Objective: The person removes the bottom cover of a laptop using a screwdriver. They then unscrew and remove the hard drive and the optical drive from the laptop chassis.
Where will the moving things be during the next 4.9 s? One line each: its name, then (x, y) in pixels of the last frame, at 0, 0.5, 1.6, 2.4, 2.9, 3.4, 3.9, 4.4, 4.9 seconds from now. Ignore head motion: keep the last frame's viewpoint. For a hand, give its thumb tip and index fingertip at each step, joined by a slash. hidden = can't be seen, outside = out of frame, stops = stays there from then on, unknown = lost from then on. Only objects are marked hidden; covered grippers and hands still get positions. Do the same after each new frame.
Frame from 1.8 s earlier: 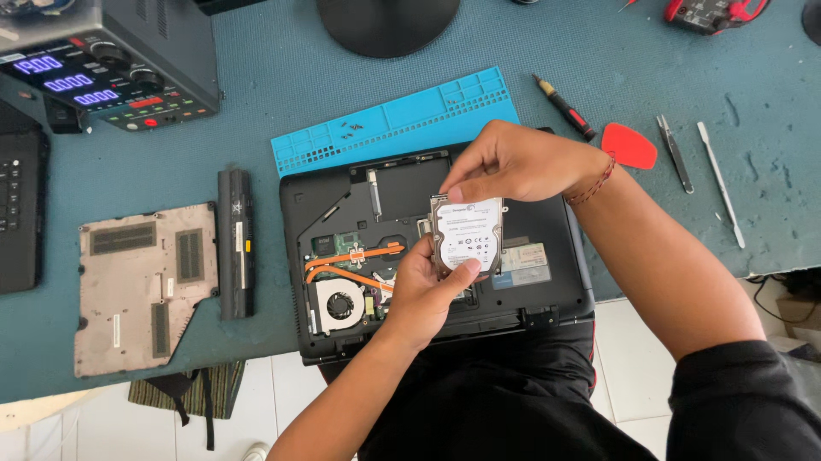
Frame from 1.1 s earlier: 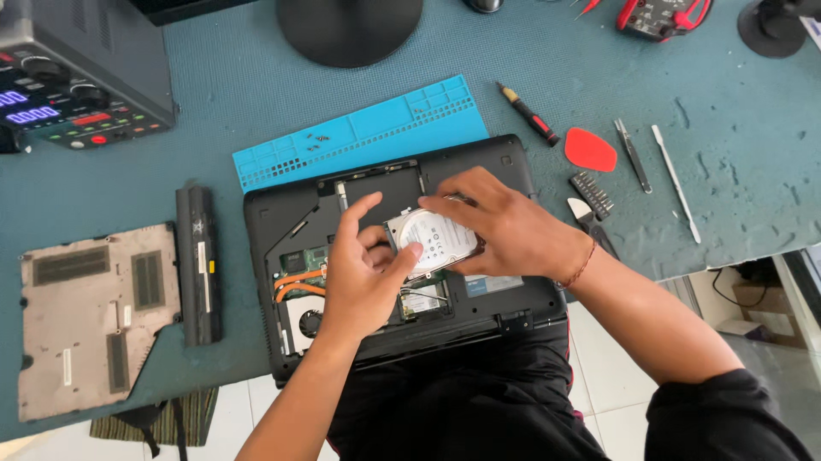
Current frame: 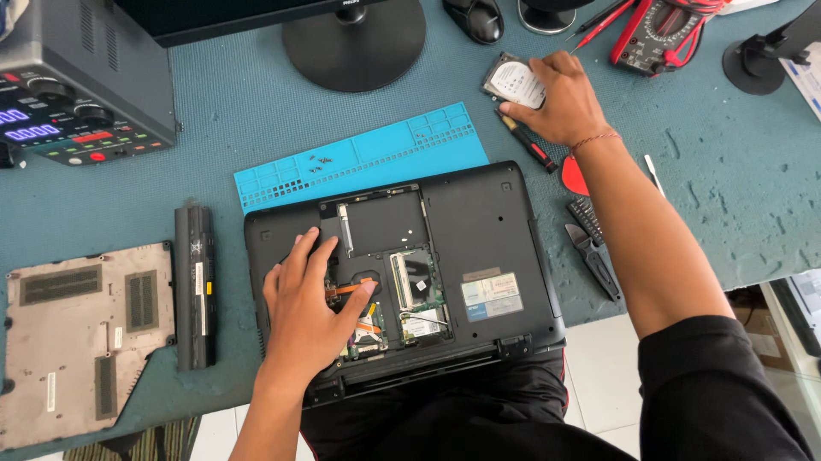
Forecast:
black and red screwdriver: (529, 143) (529, 143) (529, 143) (529, 143) (529, 143) (530, 161) (516, 162) stops
left hand: (367, 284)/(337, 242) (326, 291)/(308, 253) (289, 318)/(284, 293) (293, 319)/(293, 300) (299, 319)/(297, 301) (298, 318)/(296, 300) (299, 315)/(293, 295) (290, 315)/(288, 297) (289, 316)/(288, 299)
right hand: (504, 109)/(531, 64) (532, 123)/(539, 93) (493, 269)/(500, 256) (537, 216)/(542, 206) (542, 162)/(550, 140) (545, 185)/(541, 163) (508, 215)/(512, 176) (505, 220)/(508, 167) (415, 131)/(392, 109)

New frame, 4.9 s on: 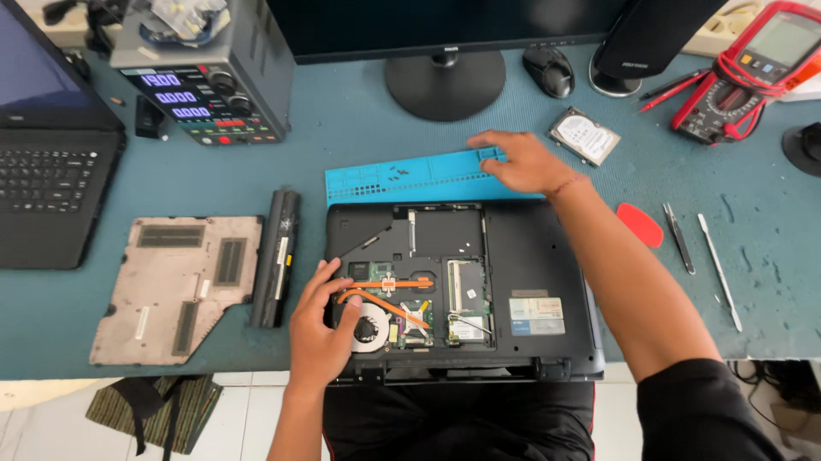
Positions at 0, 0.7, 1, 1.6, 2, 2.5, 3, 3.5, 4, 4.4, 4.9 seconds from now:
left hand: (355, 298)/(355, 285) (354, 298)/(354, 284) (351, 299)/(353, 284) (352, 298)/(351, 285) (348, 296)/(351, 282) (344, 296)/(353, 284) (349, 296)/(353, 281) (300, 295)/(328, 264) (333, 281)/(347, 257) (312, 286)/(353, 255) (480, 362)/(473, 344)
right hand: (486, 162)/(469, 142) (497, 160)/(482, 134) (481, 167)/(466, 137) (464, 194)/(454, 185) (531, 238)/(525, 236) (583, 253)/(593, 235) (595, 238)/(597, 222) (594, 234)/(597, 213) stops

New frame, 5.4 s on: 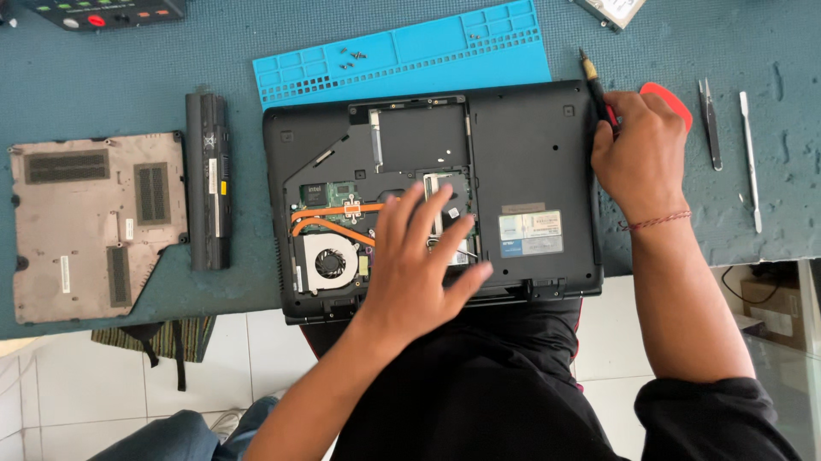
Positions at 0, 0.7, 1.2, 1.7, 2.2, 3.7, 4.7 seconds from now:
black and red screwdriver: (597, 92) (586, 133) (489, 206) (486, 215) (495, 215) (478, 228) (471, 225)
left hand: (489, 267)/(470, 218) (442, 206)/(438, 152) (485, 213)/(487, 206) (478, 217)/(475, 219) (475, 218)/(474, 230) (468, 215)/(463, 209) (468, 218)/(462, 208)
right hand: (606, 126)/(608, 98) (616, 130)/(596, 117) (496, 184)/(509, 169) (489, 190)/(504, 183) (483, 201)/(516, 195) (493, 215)/(487, 212) (472, 230)/(481, 203)

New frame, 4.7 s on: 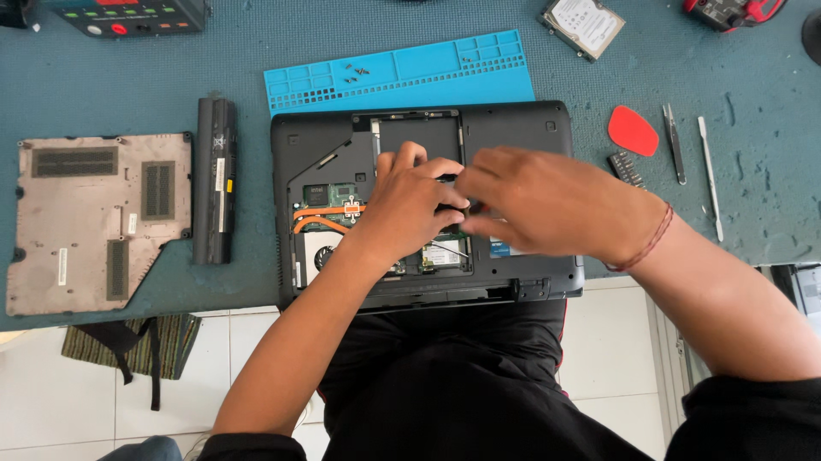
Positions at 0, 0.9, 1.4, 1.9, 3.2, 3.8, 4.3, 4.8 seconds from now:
black and red screwdriver: (467, 207) hidden hidden hidden hidden (467, 202) (565, 175) (556, 179)
left hand: (460, 219)/(455, 210) (461, 218)/(449, 215) (461, 218)/(454, 212) (460, 219)/(450, 213) (461, 217)/(453, 211) (461, 218)/(458, 211) (482, 222)/(481, 199) (507, 206)/(508, 194)
right hand: (466, 223)/(473, 200) (490, 219)/(461, 218) (490, 220)/(471, 212) (492, 223)/(469, 214) (493, 216)/(475, 212) (484, 206)/(474, 198) (582, 160)/(589, 154) (577, 171)/(585, 159)

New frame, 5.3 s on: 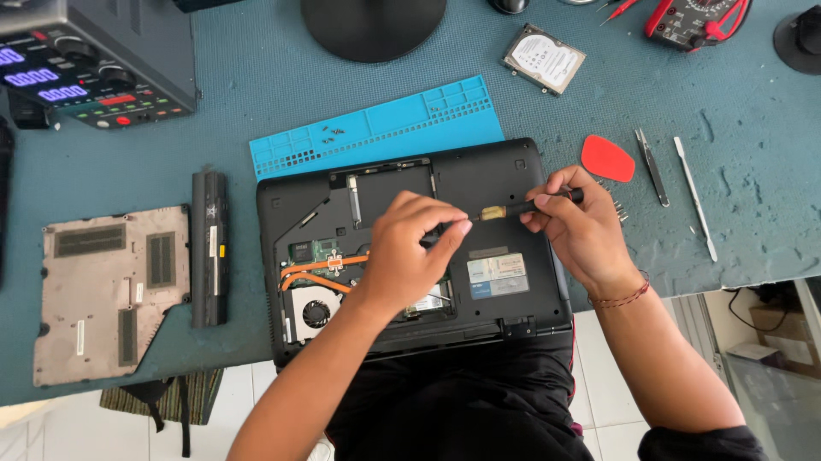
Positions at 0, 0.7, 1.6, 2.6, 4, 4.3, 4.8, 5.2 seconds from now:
black and red screwdriver: (526, 206) (547, 206) (570, 213) (579, 203) stops
left hand: (468, 224)/(465, 219) (442, 105)/(448, 103) (463, 293)/(454, 262) (457, 293)/(442, 252) (462, 294)/(459, 254) (546, 322)/(539, 273) (555, 336)/(546, 263) (555, 334)/(542, 259)
right hand: (539, 198)/(551, 192) (559, 200)/(574, 198) (573, 227)/(586, 242) (563, 255)/(559, 240) (561, 262)/(561, 237) (549, 260)/(558, 241) (575, 258)/(581, 241) (574, 256)/(583, 243)

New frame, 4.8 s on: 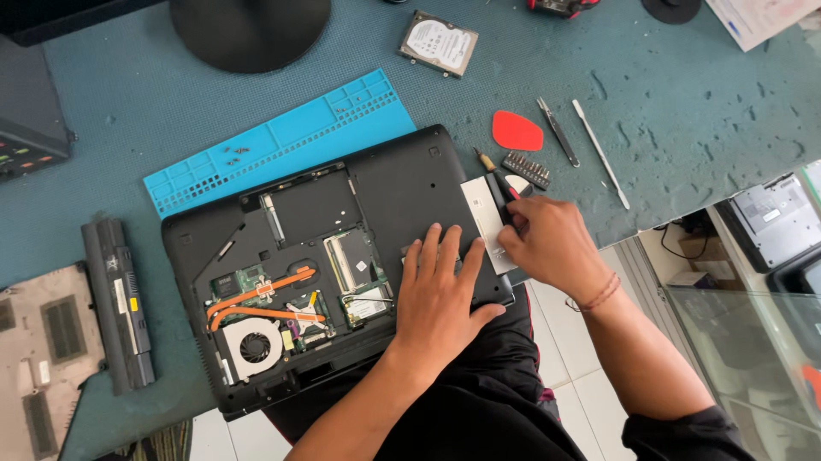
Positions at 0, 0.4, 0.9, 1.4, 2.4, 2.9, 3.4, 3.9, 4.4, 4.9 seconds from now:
black and red screwdriver: (499, 181) (499, 181) (499, 181) (515, 189) (559, 159) (559, 159) (559, 159) (559, 159) (559, 159) hidden
silver optical drive: (489, 223) (489, 223) (489, 220) (494, 222) (501, 219) (511, 211) (511, 211) (513, 213) (535, 208) (512, 168)
left hand: (500, 312)/(477, 244) (500, 310)/(473, 241) (498, 308)/(483, 245) (487, 318)/(491, 250) (487, 318)/(485, 243) (488, 319)/(485, 242) (487, 319)/(483, 241) (490, 317)/(479, 240) (495, 316)/(477, 241) (432, 235)/(426, 198)
right hand: (506, 233)/(509, 215) (504, 231)/(511, 217) (513, 225)/(518, 219) (520, 207)/(524, 186) (532, 211)/(531, 197) (561, 198)/(560, 185) (565, 200)/(562, 182) (562, 199)/(564, 184) (584, 192)/(583, 182) (567, 172)/(580, 144)

